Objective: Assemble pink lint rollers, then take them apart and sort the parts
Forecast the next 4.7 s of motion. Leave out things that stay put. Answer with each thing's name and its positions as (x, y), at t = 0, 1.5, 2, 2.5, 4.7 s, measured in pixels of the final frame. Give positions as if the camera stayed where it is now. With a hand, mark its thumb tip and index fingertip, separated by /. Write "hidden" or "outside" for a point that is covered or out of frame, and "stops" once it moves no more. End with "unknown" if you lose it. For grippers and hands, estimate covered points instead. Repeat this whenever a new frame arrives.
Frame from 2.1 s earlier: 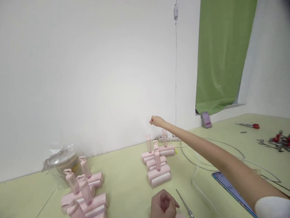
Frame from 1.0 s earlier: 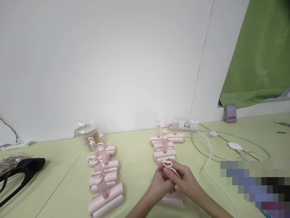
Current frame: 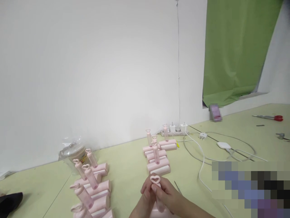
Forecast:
pink lint roller: (100, 216) (100, 216) (123, 204) (138, 197) (139, 194)
pink lint roller: (162, 211) (166, 217) (159, 209) (166, 182) (167, 186)
pink lint roller: (86, 182) (86, 182) (86, 182) (86, 182) (115, 173)
left hand: (146, 186)/(162, 186) (165, 205)/(164, 188) unknown
right hand: (150, 186)/(144, 190) (154, 194)/(147, 184) outside/(162, 208) (173, 184)/(166, 172) unknown

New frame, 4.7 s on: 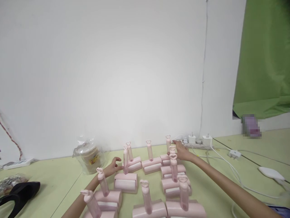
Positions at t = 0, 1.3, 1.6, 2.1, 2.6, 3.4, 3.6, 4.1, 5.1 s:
pink lint roller: (150, 211) (150, 211) (150, 211) (150, 211) (150, 211) (157, 213) (183, 212) (192, 191) hidden
pink lint roller: (186, 210) (186, 210) (186, 210) (186, 210) (186, 207) hidden hidden hidden (183, 190)
pink lint roller: (101, 215) (101, 215) (101, 215) outside (118, 209) (125, 208) outside (158, 200) outside
pink lint roller: (108, 199) (108, 199) (106, 203) (123, 203) (123, 203) (123, 203) (123, 203) (125, 199) (126, 191)
pink lint roller: (126, 182) (130, 172) (128, 174) stops
pink lint roller: (175, 187) (175, 187) (175, 188) (150, 176) stops
pink lint roller: (173, 171) hidden (177, 179) stops
left hand: (123, 169)/(125, 163) (127, 172)/(126, 155) (98, 184)/(101, 174) outside/(95, 195) (116, 216)/(116, 186) (124, 205)/(115, 188) (129, 217)/(123, 207) (157, 193)/(148, 172) (144, 191)/(126, 177)

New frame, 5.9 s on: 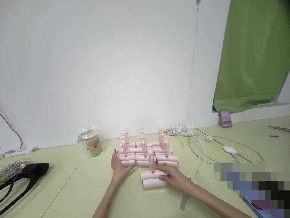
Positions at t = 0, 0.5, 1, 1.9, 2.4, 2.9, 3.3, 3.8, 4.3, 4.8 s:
pink lint roller: (154, 179) (154, 180) (154, 180) (154, 180) (154, 180) (154, 180) (154, 180) (153, 182) (158, 188) (168, 177)
pink lint roller: (167, 161) (164, 160) (163, 156) (162, 150) (165, 154) (165, 154) (166, 150) stops
pink lint roller: (127, 159) (126, 161) (132, 170) (127, 158) (128, 159) (129, 157) stops
pink lint roller: (163, 151) (161, 150) (160, 148) (159, 144) stops
clear-handled screwdriver: (185, 198) (185, 198) (185, 198) (185, 198) (185, 198) (185, 198) (185, 198) (190, 189) (199, 173) (199, 173)
left hand: (133, 163)/(118, 151) (119, 143)/(121, 143) (120, 145)/(119, 144) (126, 163)/(119, 151) (139, 164)/(121, 154) (140, 157)/(125, 150) (137, 178)/(126, 160) (146, 194)/(141, 175) (148, 201)/(145, 184) (141, 177)/(128, 162)
right hand: (160, 176)/(155, 171) (167, 167)/(163, 142) unknown

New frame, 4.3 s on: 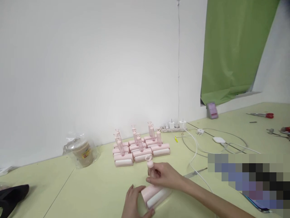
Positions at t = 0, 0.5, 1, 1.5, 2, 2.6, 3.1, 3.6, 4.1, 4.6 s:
pink lint roller: (155, 193) (164, 182) (155, 203) (169, 203) (171, 206) (182, 193) stops
clear-handled screwdriver: (193, 174) (193, 174) (190, 171) (192, 196) (192, 202) (201, 188) (195, 180) (166, 179) (161, 178) (158, 176)
white adhesive roll: hidden (158, 182) (149, 206) (162, 203) (164, 202) (174, 189) (168, 171) (139, 174) (136, 177) (135, 177)
clear roller handle with heart cap: hidden (194, 187) (182, 205) hidden hidden hidden hidden (208, 203) stops
left hand: (147, 208)/(143, 189) (137, 184)/(123, 168) (148, 189)/(147, 184) (166, 186)/(165, 183) (170, 191)/(166, 189) (180, 176)/(174, 174) (174, 168)/(166, 163) (143, 174)/(138, 169) (139, 179)/(134, 175) (139, 177)/(134, 176)
right hand: (151, 178)/(151, 171) (181, 196)/(172, 186) (194, 175)/(187, 175) (194, 202)/(187, 199) (187, 203)/(179, 200) (195, 187)/(183, 180) (190, 176)/(183, 174) (161, 177)/(154, 181) (157, 176)/(151, 179) (153, 175)/(149, 179)

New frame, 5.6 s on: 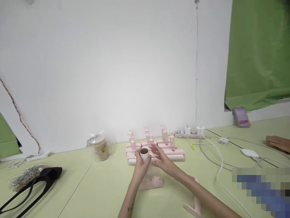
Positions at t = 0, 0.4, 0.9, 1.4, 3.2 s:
pink lint roller: (196, 199) (196, 199) (197, 195) (165, 181) (127, 191)
white adhesive roll: (145, 155) (140, 155) (151, 180) (125, 177) (125, 174)
clear roller handle with heart cap: hidden hidden (232, 210) (189, 196) (213, 174)
left hand: (149, 154)/(144, 150) (145, 155)/(137, 147) (154, 184)/(154, 166) (127, 180)/(126, 169) (128, 199)/(130, 193)
right hand: (151, 162)/(149, 148) (159, 150)/(155, 159) (209, 203)/(215, 195) (178, 193)/(180, 192) (208, 176)/(203, 175)

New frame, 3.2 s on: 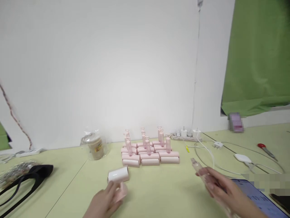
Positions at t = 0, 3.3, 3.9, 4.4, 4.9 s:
pink lint roller: (120, 193) (131, 198) (184, 180) (213, 179) (206, 180)
clear roller handle with heart cap: (208, 180) (170, 194) hidden hidden hidden
left hand: (120, 202)/(122, 196) (119, 207)/(120, 199) (178, 180)/(173, 177) (207, 172)/(202, 169) (198, 170)/(197, 167)
right hand: (202, 180)/(197, 179) (174, 195)/(164, 187) (210, 183)/(205, 178) (230, 204)/(218, 197) (195, 165)/(192, 162)

